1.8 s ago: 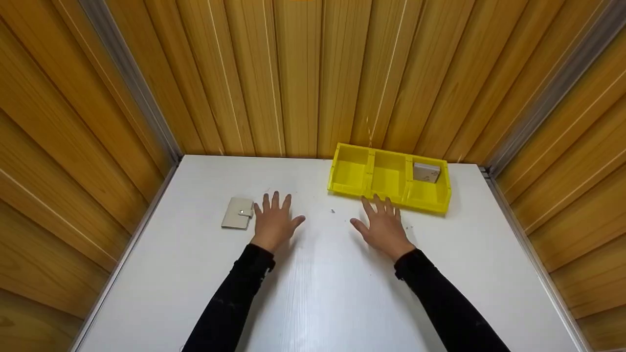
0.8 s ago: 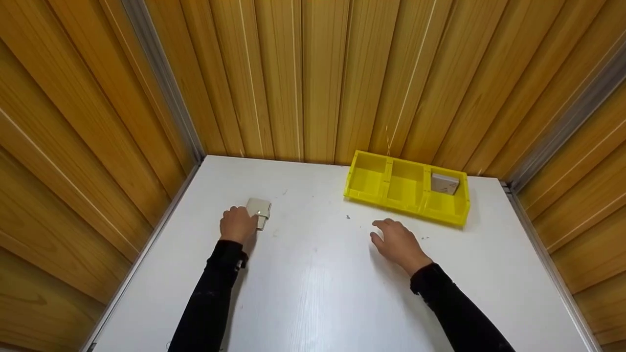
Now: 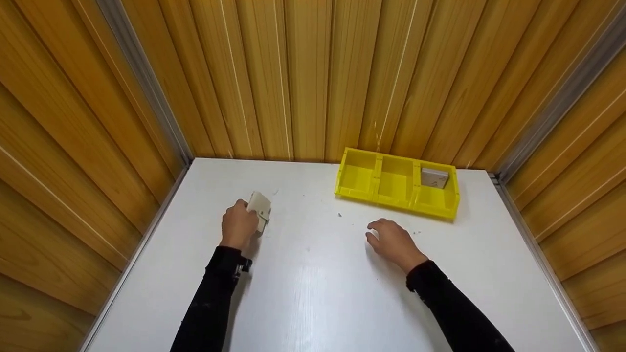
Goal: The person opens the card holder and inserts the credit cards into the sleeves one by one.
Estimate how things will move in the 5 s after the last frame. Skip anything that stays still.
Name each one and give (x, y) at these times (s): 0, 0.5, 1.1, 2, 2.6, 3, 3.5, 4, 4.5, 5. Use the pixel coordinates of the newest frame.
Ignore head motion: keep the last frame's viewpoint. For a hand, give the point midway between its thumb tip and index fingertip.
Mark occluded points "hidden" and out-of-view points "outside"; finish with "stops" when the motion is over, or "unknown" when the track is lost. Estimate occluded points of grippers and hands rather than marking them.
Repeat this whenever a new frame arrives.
beige card holder: (258, 212) (278, 209) (303, 217) (346, 231) (345, 231) (340, 230) (337, 229) (340, 231) (341, 233) (342, 237)
left hand: (256, 212) (274, 211) (300, 219) (344, 237) (344, 238) (337, 236) (335, 234) (337, 235) (336, 236) (339, 239)
right hand: (373, 236) (371, 233) (363, 234) (356, 242) (359, 242) (360, 238) (362, 232) (358, 228) (356, 232) (358, 235)

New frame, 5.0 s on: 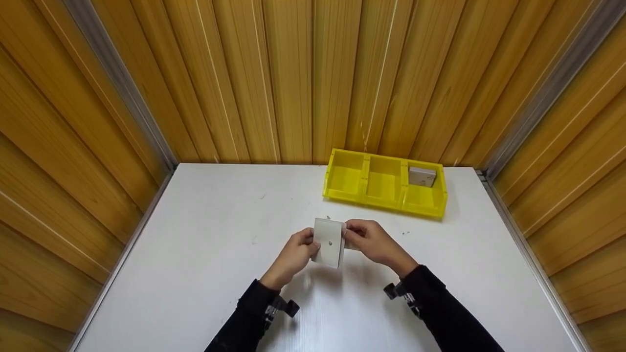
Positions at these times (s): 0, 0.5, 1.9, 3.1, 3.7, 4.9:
beige card holder: (328, 242) (330, 246) (330, 252) (332, 258) stops
left hand: (327, 243) (330, 247) (322, 250) (317, 262) stops
right hand: (345, 238) (345, 240) (353, 240) (359, 243) (354, 245) (353, 249)

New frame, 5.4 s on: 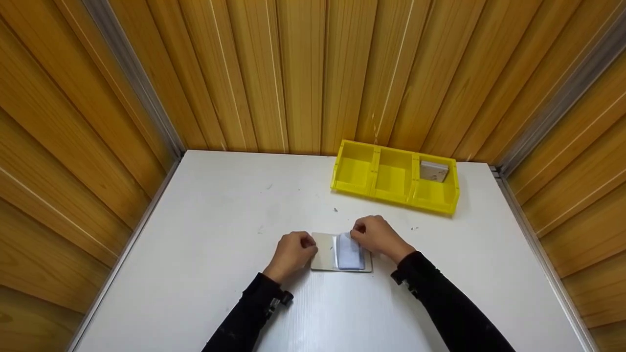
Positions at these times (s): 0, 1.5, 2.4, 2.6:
right hand: (358, 239) (331, 239) (353, 229) (370, 219)

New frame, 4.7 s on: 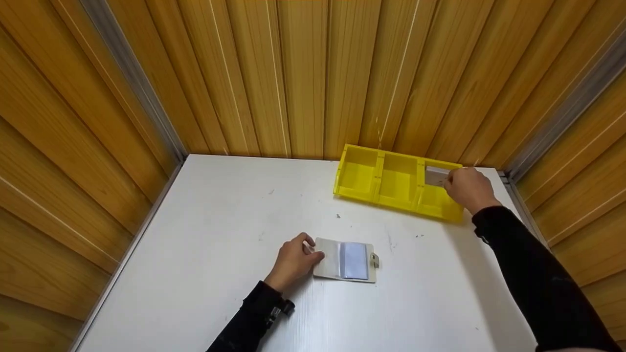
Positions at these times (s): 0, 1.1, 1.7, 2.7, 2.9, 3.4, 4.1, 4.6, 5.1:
pale lilac credit card: (437, 178) (437, 177) (437, 177) (438, 178) (439, 177) (441, 166) (392, 187) (363, 224) (355, 247)
right hand: (451, 188) (454, 183) (455, 181) (460, 181) (461, 180) (461, 178) (412, 192) (381, 230) (372, 250)

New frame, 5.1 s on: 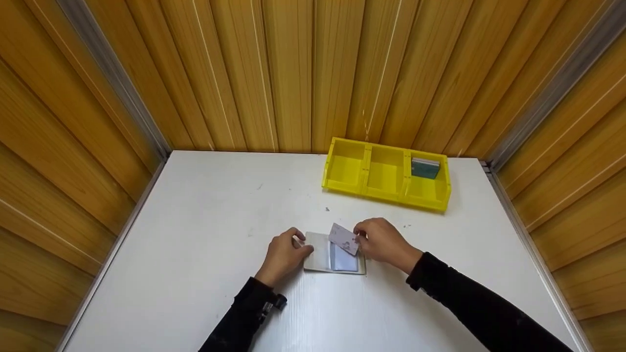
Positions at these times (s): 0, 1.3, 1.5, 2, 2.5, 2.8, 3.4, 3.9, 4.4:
pale lilac credit card: (344, 239) (342, 246) (342, 246) (339, 248) (337, 248) (333, 250) (327, 250) (323, 249) (321, 250)
right hand: (361, 241) (359, 249) (358, 249) (358, 255) (354, 258) (352, 260) (343, 263) (339, 262) (337, 262)

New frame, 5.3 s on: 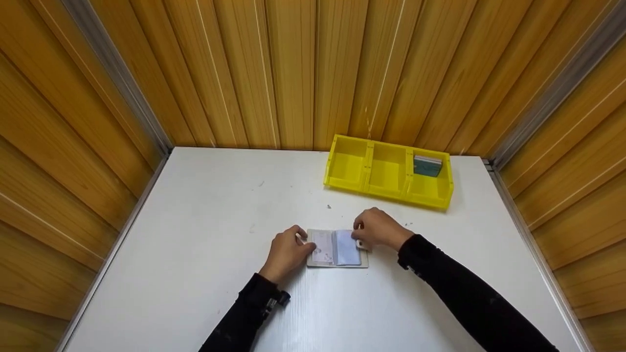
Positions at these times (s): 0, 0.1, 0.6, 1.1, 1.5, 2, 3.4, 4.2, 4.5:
right hand: (358, 238) (358, 239) (358, 239) (357, 237) (359, 237) (358, 237) (326, 234) (335, 239) (356, 227)

